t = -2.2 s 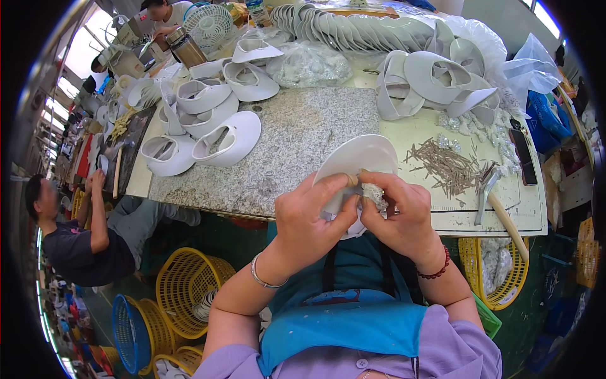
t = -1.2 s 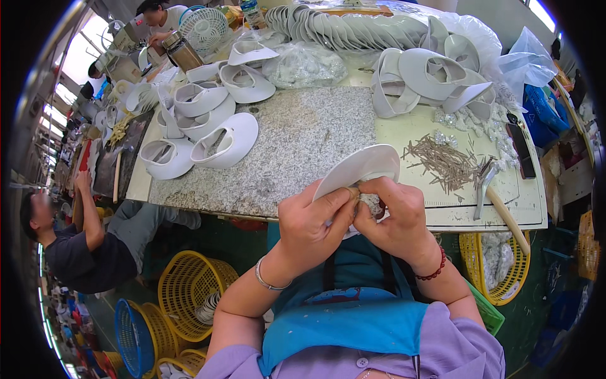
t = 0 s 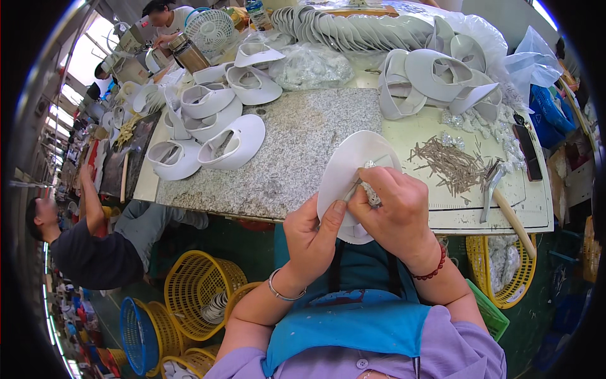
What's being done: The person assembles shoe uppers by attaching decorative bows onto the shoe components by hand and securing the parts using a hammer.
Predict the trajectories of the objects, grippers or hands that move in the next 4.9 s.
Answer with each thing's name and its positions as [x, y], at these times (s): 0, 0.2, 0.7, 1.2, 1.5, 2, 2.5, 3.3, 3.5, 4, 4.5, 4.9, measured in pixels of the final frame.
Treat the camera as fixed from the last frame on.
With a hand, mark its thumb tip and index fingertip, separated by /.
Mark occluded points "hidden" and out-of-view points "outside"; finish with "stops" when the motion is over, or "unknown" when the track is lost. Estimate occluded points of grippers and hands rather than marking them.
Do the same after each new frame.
white shoe upper: [356, 176] [359, 176] [372, 178] [374, 178] [378, 170] [383, 174] [375, 171] [372, 170] [380, 171] [390, 177] [376, 172] [377, 173]
sparkly white decorative bow: [372, 191] [374, 190] [377, 190] [380, 191] [381, 191] [390, 197] [388, 188] [384, 185] [387, 194] [382, 190] [377, 186] [379, 184]
left hand: [341, 204]/[346, 193] [344, 208]/[346, 189] [351, 213]/[355, 176] [354, 214]/[359, 176] [353, 218]/[356, 177] [362, 219]/[364, 179] [355, 196]/[361, 171] [352, 196]/[358, 174] [362, 203]/[363, 172] [369, 215]/[373, 179] [351, 204]/[359, 172] [352, 204]/[363, 175]
right hand: [361, 187]/[372, 191] [362, 184]/[374, 188] [359, 192]/[375, 191] [367, 187]/[374, 180] [365, 186]/[373, 182] [371, 191]/[377, 181] [378, 184]/[380, 175] [375, 182]/[380, 179] [373, 186]/[380, 180] [374, 191]/[382, 179] [390, 193]/[377, 168] [390, 187]/[381, 170]

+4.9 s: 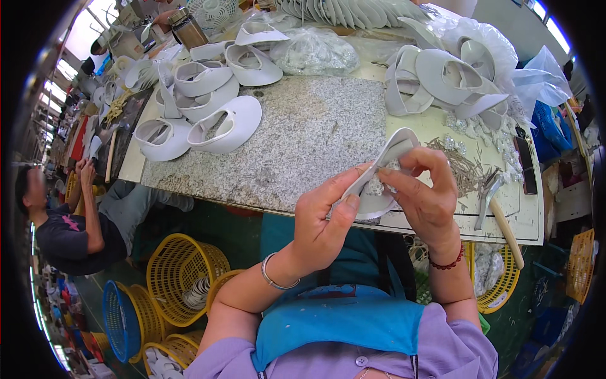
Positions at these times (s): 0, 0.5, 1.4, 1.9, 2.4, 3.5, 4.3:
sparkly white decorative bow: [382, 182] [387, 195] [386, 191] [386, 189] hidden hidden [378, 188]
left hand: [352, 201]/[366, 171] [360, 202]/[373, 172] [362, 194]/[367, 167] [362, 191]/[366, 164] [361, 184]/[363, 164] [367, 197]/[368, 173] [369, 201]/[370, 177]

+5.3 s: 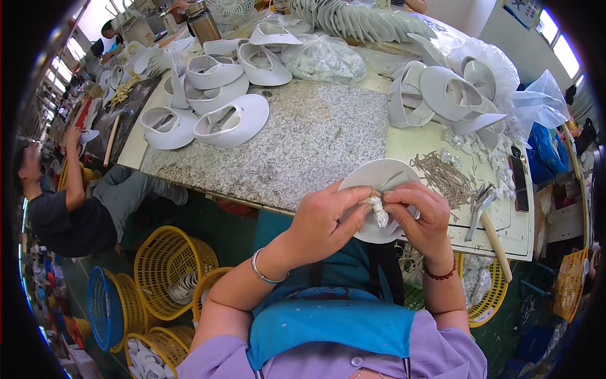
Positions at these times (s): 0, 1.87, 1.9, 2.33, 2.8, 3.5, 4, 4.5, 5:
white shoe upper: [381, 191] [382, 193] [383, 194] [386, 192] [393, 193] [385, 186] [386, 190] [384, 199] [382, 199]
sparkly white decorative bow: [379, 209] [385, 225] [385, 225] [393, 212] [392, 207] [390, 200] [389, 205] [396, 209] [390, 208]
left hand: [366, 210]/[372, 192] [372, 217]/[374, 205] [372, 218]/[373, 206] [370, 213]/[369, 201] [367, 217]/[377, 198] [368, 205]/[367, 194] [371, 209]/[369, 197] [374, 208]/[372, 187] [365, 205]/[371, 198]
right hand: [383, 208]/[386, 196] [393, 215]/[393, 201] [392, 216]/[393, 203] [377, 224]/[388, 205] [387, 212]/[387, 205] [382, 208]/[389, 189] [375, 214]/[385, 195] [384, 208]/[392, 201] [384, 207]/[393, 209]

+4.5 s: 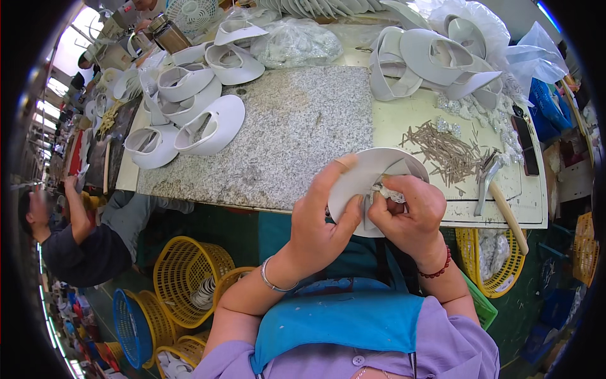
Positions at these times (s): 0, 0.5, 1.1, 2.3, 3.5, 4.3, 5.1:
white shoe upper: [375, 185] [373, 184] [374, 179] [381, 176] [383, 170] [386, 174] [382, 176]
sparkly white decorative bow: [390, 193] [384, 193] [381, 188] [387, 190] [385, 185] [376, 194] [378, 190]
left hand: [363, 196]/[358, 174] [355, 194]/[361, 185] [355, 202]/[358, 185] [360, 215]/[364, 187] [363, 201]/[367, 174] [363, 198]/[368, 182] [367, 200]/[369, 176]
right hand: [377, 193]/[384, 185] [377, 192]/[386, 193] [377, 186]/[387, 194] [378, 187]/[382, 178] [387, 191]/[382, 168] [383, 197]/[380, 190] [388, 192]/[385, 185]

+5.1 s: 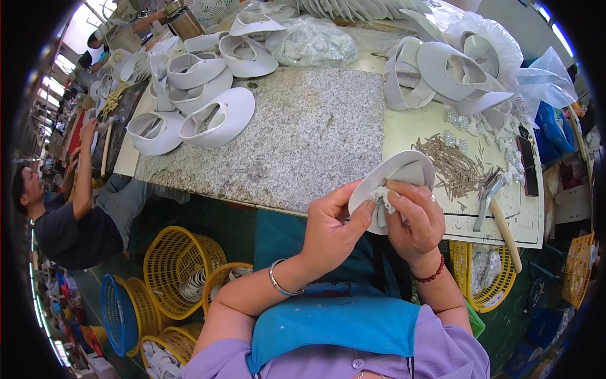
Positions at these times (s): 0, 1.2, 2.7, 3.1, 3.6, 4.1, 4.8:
white shoe upper: [389, 184] [388, 189] [394, 190] [397, 191] [393, 192] [399, 191] [403, 206]
sparkly white decorative bow: [383, 198] [386, 202] [394, 206] [402, 205] [399, 200] [404, 206] [400, 208]
left hand: [373, 207]/[376, 184] [374, 199]/[380, 191] [377, 208]/[383, 187] [383, 209]/[392, 183] [382, 208]/[389, 187] [384, 206]/[392, 186] [380, 217]/[393, 195]
right hand: [393, 200]/[392, 194] [393, 204]/[393, 199] [397, 207]/[402, 202] [398, 204]/[406, 196] [405, 202]/[406, 197] [409, 201]/[409, 194] [414, 206]/[418, 208]

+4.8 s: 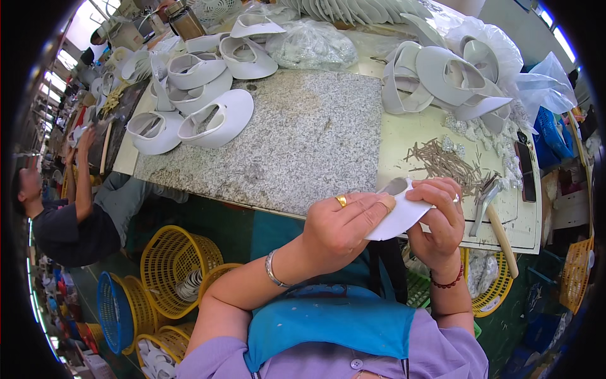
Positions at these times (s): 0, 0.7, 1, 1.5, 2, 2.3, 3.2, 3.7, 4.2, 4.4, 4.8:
white shoe upper: [399, 210] [394, 196] [389, 192] [386, 187] [387, 186] [389, 179] [401, 198] [389, 198] [387, 208] [395, 206] [389, 213]
sparkly white decorative bow: [395, 212] [391, 215] [390, 213] [382, 205] [382, 205] [386, 202] hidden hidden hidden hidden hidden
left hand: [375, 220]/[388, 199] [373, 208]/[380, 189] [372, 203]/[380, 186] [372, 198]/[375, 181] [372, 198]/[380, 177] [372, 196]/[382, 172] [377, 208]/[389, 181] [376, 201]/[379, 180] [381, 213]/[383, 185] [380, 213]/[385, 186] [373, 219]/[386, 191]
right hand: [409, 210]/[414, 212] [398, 214]/[401, 214] [391, 210]/[392, 202] [390, 204]/[393, 201] [392, 202]/[395, 199] [393, 194]/[396, 191] [396, 202]/[411, 189] [397, 202]/[399, 193] [396, 203]/[400, 200] [398, 203]/[400, 199] [416, 203]/[404, 195]

